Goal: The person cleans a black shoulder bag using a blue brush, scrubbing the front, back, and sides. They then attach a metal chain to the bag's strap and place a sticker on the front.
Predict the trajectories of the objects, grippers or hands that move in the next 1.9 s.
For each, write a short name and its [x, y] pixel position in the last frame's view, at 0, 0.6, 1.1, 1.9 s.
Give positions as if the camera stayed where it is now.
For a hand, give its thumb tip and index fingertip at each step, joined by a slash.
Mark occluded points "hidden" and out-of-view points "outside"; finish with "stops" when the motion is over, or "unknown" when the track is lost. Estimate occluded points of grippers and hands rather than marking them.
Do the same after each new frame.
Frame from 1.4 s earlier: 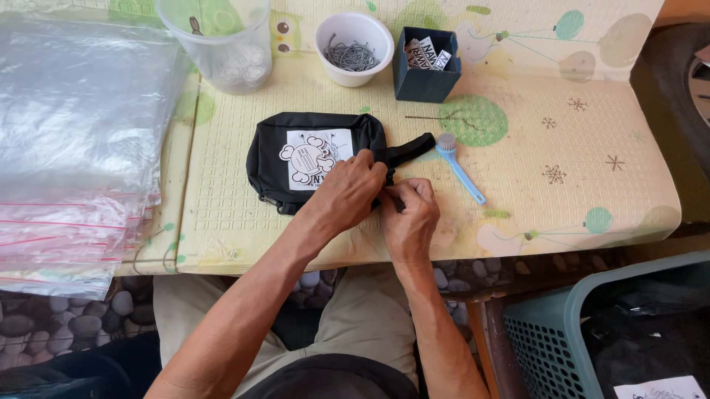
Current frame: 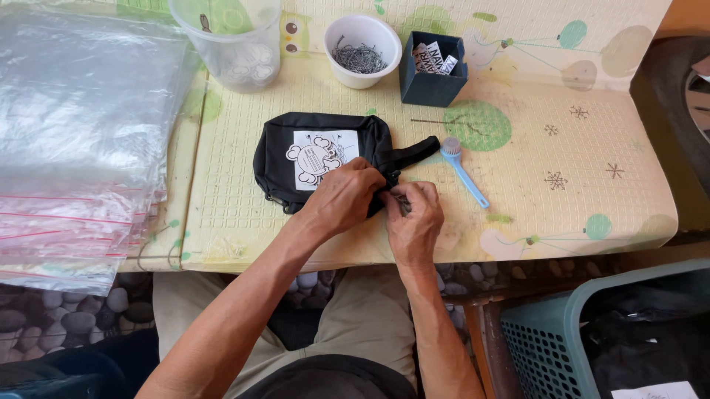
small metal chain: [399, 199] [397, 187] [396, 181] hidden
right hand: [384, 193]/[390, 193] [399, 187]/[400, 192] [404, 190]/[400, 177] [388, 191]/[391, 194]

